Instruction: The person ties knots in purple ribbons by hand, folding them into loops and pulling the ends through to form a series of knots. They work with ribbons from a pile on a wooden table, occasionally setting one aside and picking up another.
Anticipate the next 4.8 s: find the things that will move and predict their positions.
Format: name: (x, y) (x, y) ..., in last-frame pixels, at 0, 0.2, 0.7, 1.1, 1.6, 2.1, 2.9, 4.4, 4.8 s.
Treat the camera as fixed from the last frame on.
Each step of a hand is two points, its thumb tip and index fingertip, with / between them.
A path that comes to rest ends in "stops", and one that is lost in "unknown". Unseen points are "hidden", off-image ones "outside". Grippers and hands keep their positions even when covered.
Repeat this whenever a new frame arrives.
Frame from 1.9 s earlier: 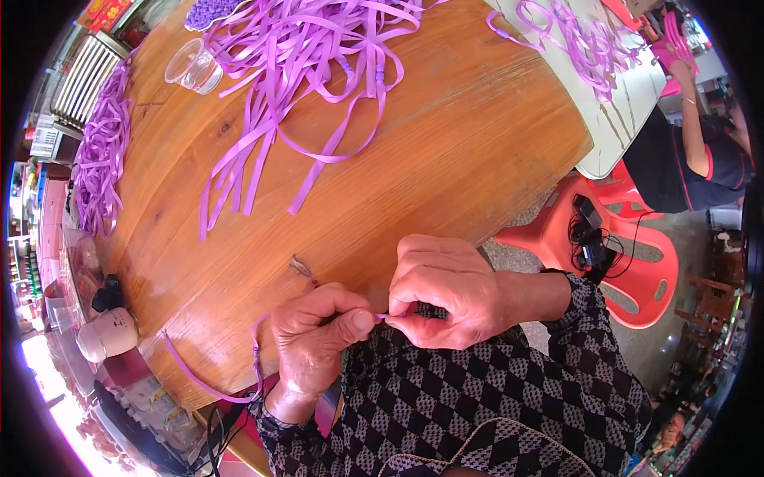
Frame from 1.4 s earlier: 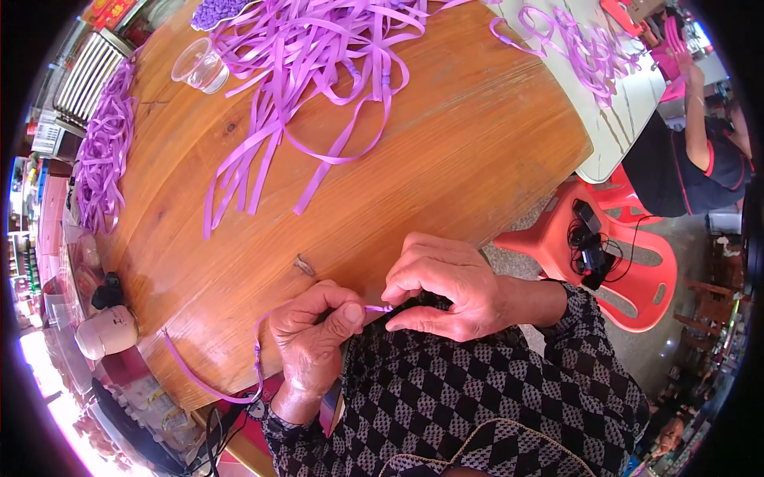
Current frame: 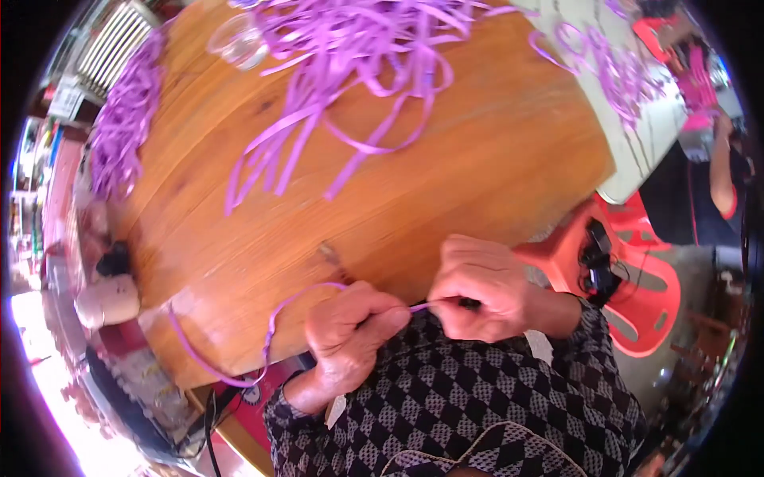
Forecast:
purple ribbon with clasp beads: (272, 322) (270, 328) (351, 285) (458, 220) (369, 204) (343, 200) (356, 221) (381, 209) (381, 209)
left hand: (406, 311)/(399, 308) (422, 313)/(411, 306) (307, 311)/(300, 296) (356, 324)/(352, 315) (152, 325)/(162, 338) (134, 314)/(138, 321) (353, 288)/(357, 275) (387, 293)/(387, 278) (389, 294)/(388, 285)
right hand: (440, 295)/(441, 299) (491, 267)/(489, 270) (533, 137)/(529, 106) (378, 315)/(363, 306) (592, 116)/(590, 108) (601, 105)/(592, 99) (404, 293)/(389, 268) (398, 285)/(403, 270) (396, 292)/(404, 277)

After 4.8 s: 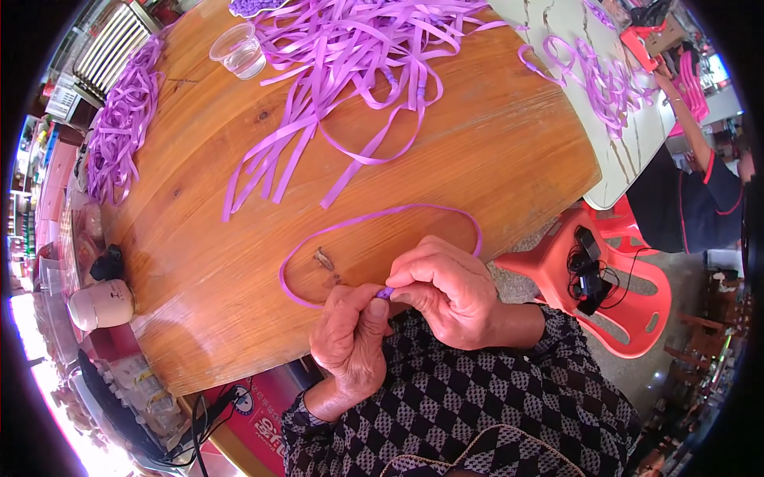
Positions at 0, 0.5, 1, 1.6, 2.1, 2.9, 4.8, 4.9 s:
purple ribbon with clasp beads: (376, 215) (378, 214) (379, 214) (400, 247) hidden hidden hidden hidden
purple ribbon with clasp beads: (375, 142) (375, 142) (375, 142) (375, 142) (375, 142) (413, 151) (381, 175) (380, 175)
left hand: (383, 297)/(382, 288) (388, 299)/(381, 289) (389, 299)/(383, 288) (377, 291)/(372, 262) (333, 201)/(322, 187) (431, 312)/(425, 283) (379, 283)/(370, 253) (378, 285)/(371, 254)
right hand: (390, 294)/(398, 279) (395, 292)/(402, 289) (400, 292)/(402, 290) (453, 220)/(449, 207) (632, 29)/(634, 11) (405, 318)/(392, 305) (393, 270)/(387, 267) (393, 267)/(388, 266)

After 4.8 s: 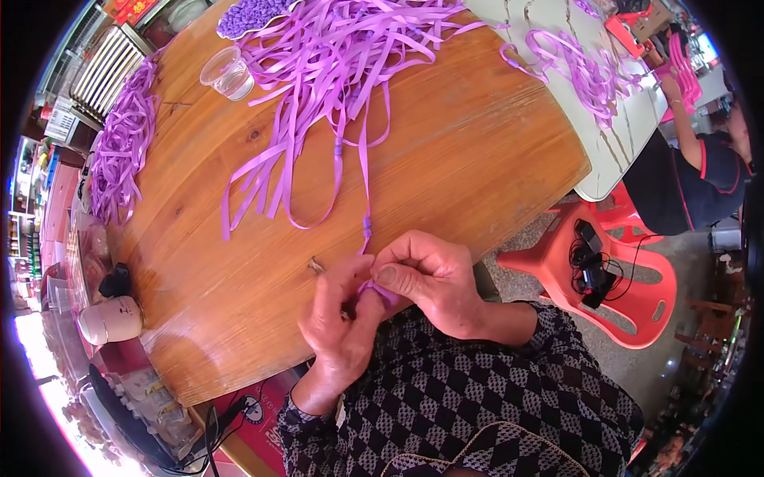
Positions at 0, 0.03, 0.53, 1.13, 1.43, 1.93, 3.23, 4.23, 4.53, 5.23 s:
purple ribbon with clasp beads: (365, 185) (364, 185) (357, 191) (372, 193) (372, 193) (372, 196) (336, 197) (336, 201) stops
left hand: (370, 288)/(359, 259) (369, 289)/(360, 261) (370, 298)/(369, 293) (369, 282)/(372, 277) (371, 286)/(371, 278) (345, 294)/(336, 271) (390, 288)/(371, 255) (371, 282)/(367, 276) (380, 282)/(367, 265) (373, 284)/(357, 261)
right hand: (380, 274)/(376, 272) (381, 272)/(376, 271) (389, 298)/(383, 270) (392, 288)/(391, 276) (395, 286)/(394, 279) (429, 274)/(439, 270) (412, 286)/(411, 287) (410, 290)/(412, 284) (396, 292)/(399, 272) (394, 294)/(398, 280)

